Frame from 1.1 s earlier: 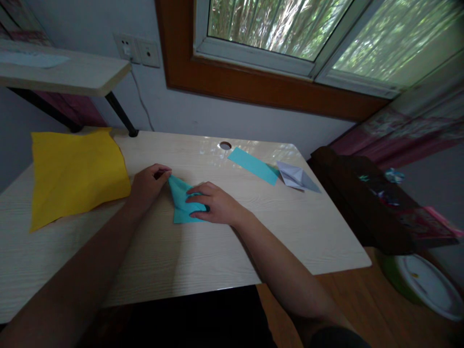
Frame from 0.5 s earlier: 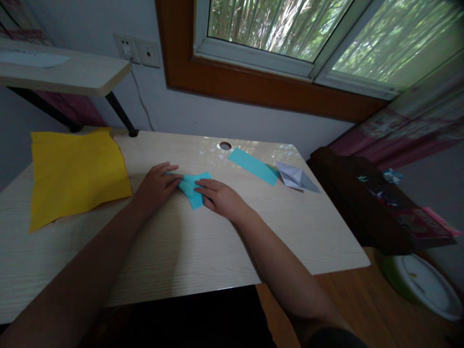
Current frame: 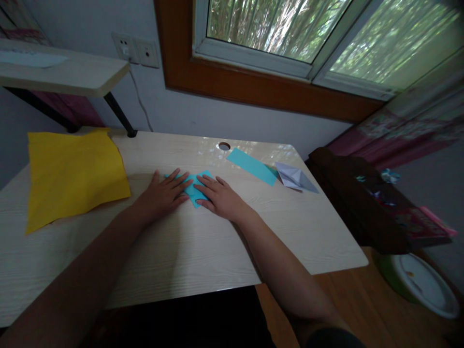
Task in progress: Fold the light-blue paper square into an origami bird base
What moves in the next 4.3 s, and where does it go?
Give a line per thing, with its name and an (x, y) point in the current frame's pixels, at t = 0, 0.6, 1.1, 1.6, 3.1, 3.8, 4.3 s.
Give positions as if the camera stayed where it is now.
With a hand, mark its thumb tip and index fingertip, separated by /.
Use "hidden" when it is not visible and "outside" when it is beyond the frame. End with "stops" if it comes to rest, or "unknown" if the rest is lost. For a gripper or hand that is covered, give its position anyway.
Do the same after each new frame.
left hand: (187, 196)/(193, 181) (187, 198)/(191, 180) (184, 194)/(189, 181) (183, 193)/(190, 180) (186, 196)/(195, 188) (183, 190)/(186, 184) (181, 180)/(177, 174)
right hand: (199, 203)/(195, 186) (198, 210)/(194, 186) (204, 201)/(199, 187) (210, 188)/(202, 184) (207, 193)/(201, 189) (211, 190)/(204, 185) (210, 183)/(214, 189)

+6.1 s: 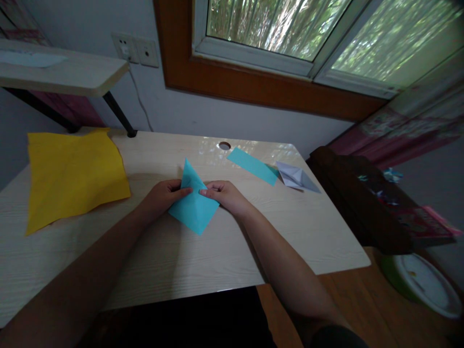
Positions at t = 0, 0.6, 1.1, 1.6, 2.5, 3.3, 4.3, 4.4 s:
light-blue folded origami paper: (194, 200) (194, 195) (198, 190) (193, 187) (195, 178) (204, 173) (198, 196) (199, 197)
left hand: (193, 191)/(193, 189) (191, 187)/(187, 189) (191, 190)/(192, 183) (191, 191)/(189, 178) (182, 185)/(189, 172) (196, 196)/(202, 181) (195, 194)/(192, 194) (195, 195)/(193, 196)
right hand: (201, 192)/(204, 197) (203, 186)/(207, 192) (207, 182)/(209, 186) (204, 187)/(206, 184) (203, 190)/(200, 176) (212, 176)/(207, 176) (198, 193)/(200, 191) unknown

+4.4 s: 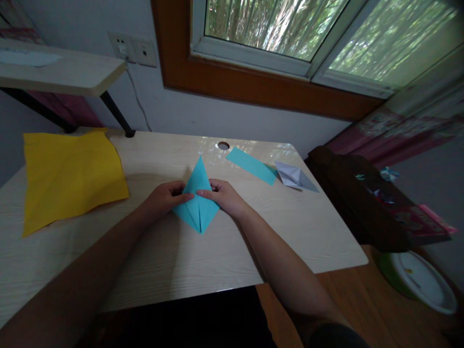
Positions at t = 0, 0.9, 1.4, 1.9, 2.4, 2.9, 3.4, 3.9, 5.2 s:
light-blue folded origami paper: (198, 197) (195, 217) (196, 220) (197, 220) (197, 216) (197, 196) (196, 192) (192, 186) (192, 204)
left hand: (194, 195)/(191, 196) (191, 186)/(185, 194) (182, 176)/(183, 179) (187, 183)/(187, 186) (186, 180)/(187, 180) (193, 190)/(191, 195) (192, 188)/(188, 196) (186, 181)/(182, 189) (195, 192)/(192, 197)

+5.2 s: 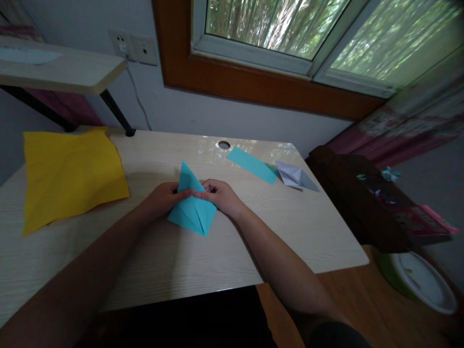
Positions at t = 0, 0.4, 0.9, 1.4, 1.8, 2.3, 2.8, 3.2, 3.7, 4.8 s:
light-blue folded origami paper: (192, 203) (186, 195) (184, 197) (183, 197) (182, 196) (181, 197) (184, 193) stops
left hand: (195, 192)/(192, 197) (187, 181)/(180, 189) (181, 181)/(171, 169) (178, 182)/(181, 171) (172, 180)/(170, 166) (173, 179)/(177, 167) (185, 191)/(188, 177) (177, 184)/(177, 169) (176, 183)/(175, 168) (190, 198)/(199, 186)
right hand: (194, 195)/(202, 195) (194, 193)/(197, 180) (186, 210)/(186, 203) (187, 212)/(185, 199) (188, 212)/(181, 198) (188, 211)/(180, 198) (189, 207)/(183, 193) (192, 209)/(185, 197) (204, 211)/(191, 207) (212, 226)/(200, 216)

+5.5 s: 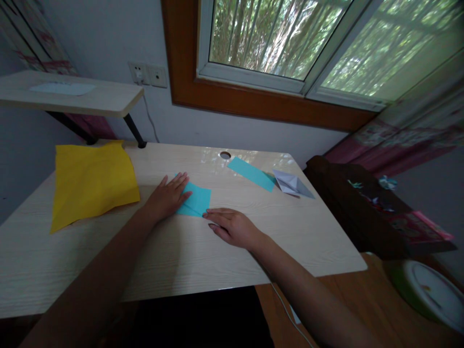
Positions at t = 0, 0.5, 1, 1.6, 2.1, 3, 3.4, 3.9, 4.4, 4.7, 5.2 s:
light-blue folded origami paper: (191, 198) (191, 198) (191, 197) (191, 197) (191, 197) (203, 192) (202, 191) (200, 192) (199, 192) (201, 190) (207, 187)
left hand: (190, 193)/(190, 179) (180, 185)/(178, 173) (176, 181)/(173, 169) (175, 174)/(170, 162) (176, 179)/(187, 169) (203, 185)/(204, 175) (195, 183)/(195, 170) (194, 186)/(197, 177) (194, 187)/(196, 176) (194, 184)/(193, 171) (198, 191)/(203, 185)
right hand: (214, 228)/(203, 219) (214, 228)/(203, 219) (214, 227)/(203, 220) (214, 226)/(203, 220) (215, 224)/(204, 219) (217, 219)/(208, 213) (217, 218)/(208, 213) (218, 196)/(211, 192) (204, 205)/(202, 193) (205, 202)/(204, 190) (212, 194)/(212, 184)

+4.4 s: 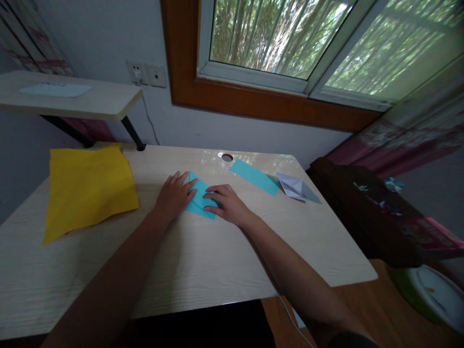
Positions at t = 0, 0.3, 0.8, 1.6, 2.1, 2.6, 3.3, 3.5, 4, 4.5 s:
light-blue folded origami paper: (200, 197) (202, 195) (209, 192) (212, 196) (212, 198) (211, 198) (206, 198) (206, 198) (202, 196) (203, 180)
left hand: (195, 191)/(197, 180) (195, 189)/(194, 175) (200, 196)/(205, 189) (203, 198)/(208, 191) (204, 200)/(208, 188) (204, 199)/(210, 188) (207, 198)/(208, 197) (209, 199)/(208, 194) (209, 199)/(202, 196) (196, 183)/(194, 185)
right hand: (206, 211)/(203, 199) (207, 208)/(206, 195) (214, 199)/(214, 188) (220, 195)/(219, 190) (224, 193)/(221, 185) (222, 193)/(219, 186) (220, 194)/(216, 186) (220, 194)/(216, 187) (222, 192)/(213, 185) (226, 188)/(225, 177)

